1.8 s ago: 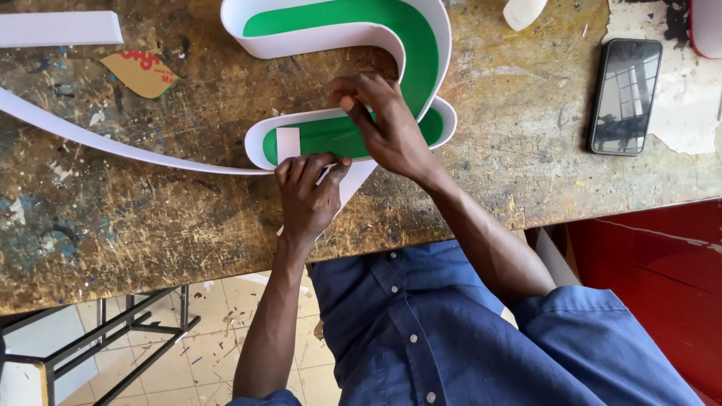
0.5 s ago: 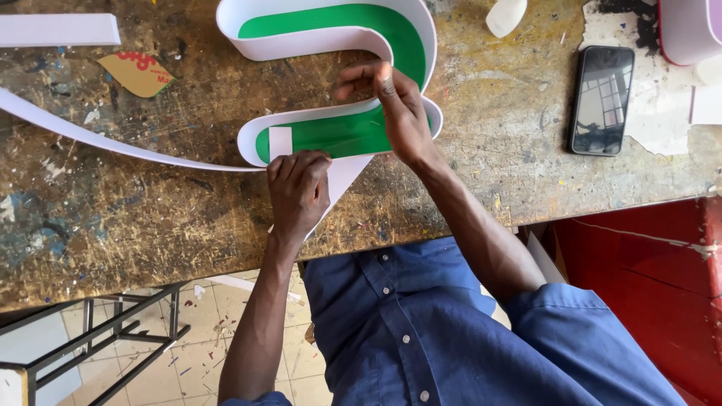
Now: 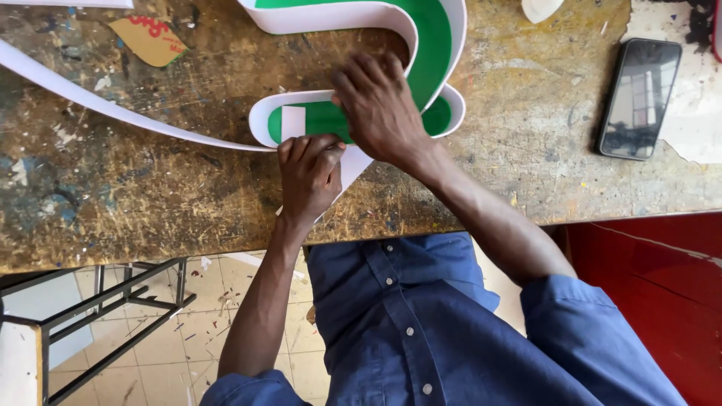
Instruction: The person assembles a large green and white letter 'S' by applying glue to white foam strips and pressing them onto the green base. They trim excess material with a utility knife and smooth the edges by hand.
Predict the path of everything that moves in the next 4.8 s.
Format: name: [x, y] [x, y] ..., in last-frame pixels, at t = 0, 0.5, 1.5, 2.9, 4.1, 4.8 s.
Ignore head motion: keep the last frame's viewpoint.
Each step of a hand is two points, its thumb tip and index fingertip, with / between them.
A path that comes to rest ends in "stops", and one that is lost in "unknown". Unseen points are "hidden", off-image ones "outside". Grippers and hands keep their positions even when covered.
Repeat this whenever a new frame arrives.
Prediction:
green and white channel letter: [431, 51] [435, 43] [434, 29] [436, 48] [413, 31] [420, 18]
long white foam strip: [113, 109] [7, 130] outside outside outside [2, 131]
small white foam rectangle: [293, 122] [293, 122] [293, 122] [523, 77] [516, 82] [516, 82]
short flat white foam strip: [352, 167] [352, 167] [352, 167] [352, 167] [377, 125] [372, 124]
left hand: [337, 144]/[340, 152] [339, 145]/[343, 147] [325, 148]/[294, 142] [321, 142]/[310, 128] [340, 137]/[332, 129] [340, 125]/[339, 129]
right hand: [335, 93]/[332, 67] [365, 90]/[360, 74] [425, 72]/[417, 72] [493, 108]/[498, 100] [387, 142]/[398, 128] [398, 147]/[410, 127]

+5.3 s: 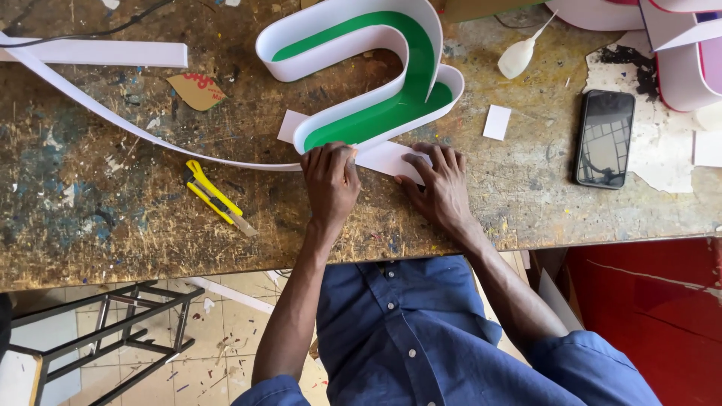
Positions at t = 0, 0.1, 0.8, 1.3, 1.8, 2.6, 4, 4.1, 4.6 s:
green and white channel letter: [420, 63] [423, 65] [415, 65] [415, 65] [420, 63] [409, 58] [403, 53] stops
long white foam strip: [130, 129] [130, 133] [89, 177] [89, 177] [118, 131] [129, 82] [224, 68] [224, 68] [229, 88]
yellow utility knife: [218, 197] [218, 197] [210, 197] [383, 204] [395, 173] [379, 169] [386, 176] [387, 178] [390, 181]
left hand: [352, 150]/[355, 154] [355, 150]/[355, 153] [232, 217]/[218, 205] [358, 215]/[373, 211] [347, 153]/[355, 151] [354, 149]/[355, 155] [354, 133]/[354, 137] stops
right hand: [398, 176]/[407, 159] [397, 177]/[407, 160] [392, 178]/[396, 166] [385, 223]/[376, 193] [396, 188]/[400, 158] [377, 190]/[382, 160] [384, 193]/[386, 170] stops

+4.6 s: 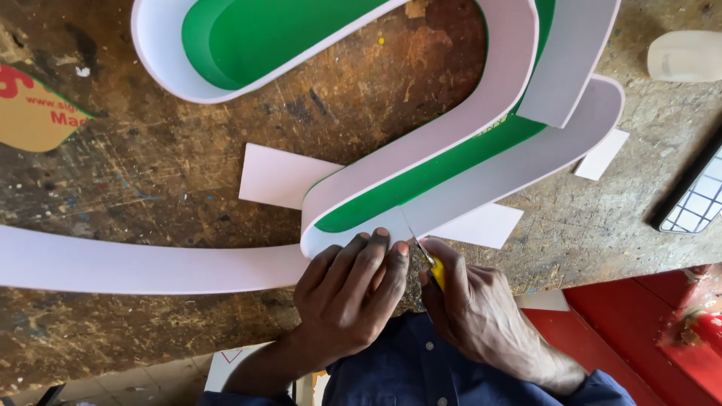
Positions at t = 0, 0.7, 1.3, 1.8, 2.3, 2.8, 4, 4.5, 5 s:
green and white channel letter: [527, 81] [520, 114] [537, 115] [535, 93] [523, 92] [524, 80] [527, 72] [523, 81] [525, 86]
long white foam strip: [124, 267] [151, 397] outside outside [70, 375] [24, 337] [63, 292] [58, 329] [60, 383]
yellow utility knife: [435, 270] [434, 269] [437, 286] [434, 274] [428, 266] [427, 263] [419, 249] [427, 252] [428, 253]
right hand: [424, 279]/[426, 242] [423, 281]/[428, 233] [426, 288]/[422, 254] [427, 282]/[418, 248] [420, 276]/[420, 242] [421, 276]/[421, 242] [410, 265]/[419, 256] [419, 276]/[413, 250] [418, 276]/[410, 243]

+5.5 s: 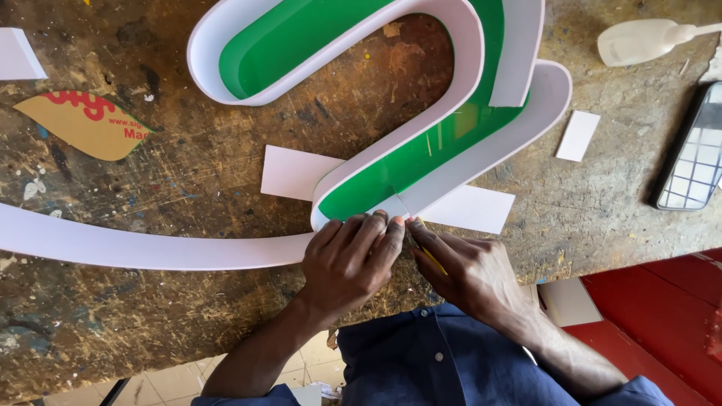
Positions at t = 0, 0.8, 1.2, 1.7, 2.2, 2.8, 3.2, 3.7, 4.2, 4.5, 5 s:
green and white channel letter: [485, 68] [522, 108] [515, 105] [503, 106] [498, 117] [494, 132] [523, 151] [515, 139] [518, 112] [510, 99] [512, 97]
long white foam strip: [135, 249] outside outside [171, 198] stops
yellow utility knife: [430, 258] [423, 244] [515, 237] [564, 173] stops
translucent white glue bottle: [640, 42] [640, 42] [640, 42] [640, 42] [640, 42] [640, 42] [640, 42] [629, 42] [669, 118] [625, 196] [485, 208]
left hand: [395, 224]/[398, 229] [382, 226]/[387, 223] [363, 238]/[345, 235] [364, 231]/[355, 220] [367, 199]/[367, 199] [377, 210]/[379, 209] [374, 232]/[381, 245] [377, 229]/[376, 252] [370, 225]/[375, 249] [378, 238]/[379, 250] [387, 251]/[384, 249]
right hand: [417, 252]/[407, 225] [430, 280]/[416, 261] [513, 248]/[535, 219] [446, 210]/[459, 187] [387, 187]/[393, 191] [384, 187]/[397, 192] [472, 218]/[473, 205] [620, 72]/[718, 33] [660, 147]/[707, 107] [591, 212]/[644, 189] [462, 210]/[481, 194]

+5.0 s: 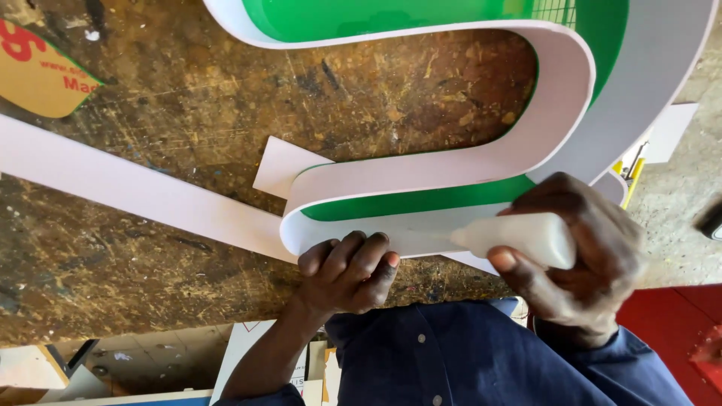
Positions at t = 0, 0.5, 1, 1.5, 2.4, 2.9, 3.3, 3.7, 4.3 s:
green and white channel letter: [592, 96] [597, 95] [598, 86] [596, 83] [591, 86] [592, 89] [591, 88] [589, 88] [569, 121]
translucent white glue bottle: [521, 239] [488, 233] [476, 235] [482, 233] [505, 239] [542, 233] [583, 242] [538, 262] [525, 240]
left hand: [392, 261]/[389, 260] [394, 260]/[389, 261] [392, 259]/[391, 260] [393, 263]/[395, 263] [386, 260]/[394, 260] [384, 260]/[396, 262] [376, 256]/[390, 264] [375, 247]/[378, 265] [370, 214]/[380, 249]
right hand: [496, 248]/[521, 223] [451, 236]/[481, 211] [442, 242]/[478, 213] [450, 232]/[474, 210] [467, 227]/[494, 218] [501, 218]/[529, 216] [551, 235]/[573, 212] [526, 280]/[536, 239] [519, 260]/[520, 231]

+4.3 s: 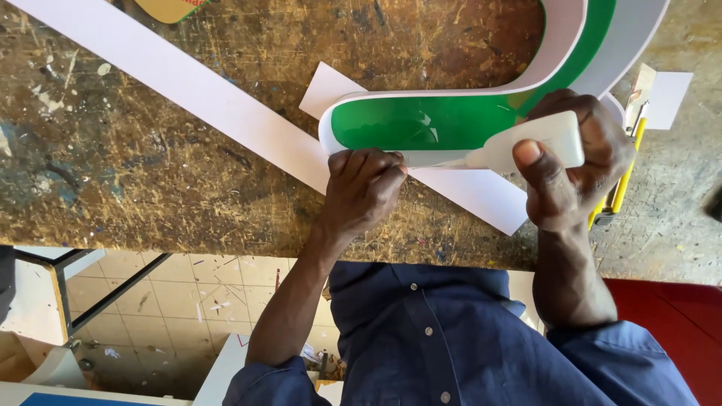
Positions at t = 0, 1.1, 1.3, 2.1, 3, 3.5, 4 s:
green and white channel letter: [575, 56] [592, 24] [594, 21] [600, 16] [600, 5] [591, 36] [592, 58]
translucent white glue bottle: [532, 145] [538, 118] [532, 107] [508, 86] [484, 89] [663, 112] outside
left hand: [394, 156]/[400, 173] [399, 168]/[404, 168] [403, 177]/[404, 172] [406, 185]/[407, 171] [410, 176]/[406, 166] [394, 154]/[399, 167] [405, 151]/[402, 163]
right hand: [525, 143]/[528, 140] [521, 144]/[526, 138] [521, 147]/[529, 139] [492, 141]/[508, 128] [473, 140]/[495, 128] [609, 132]/[690, 105] outside

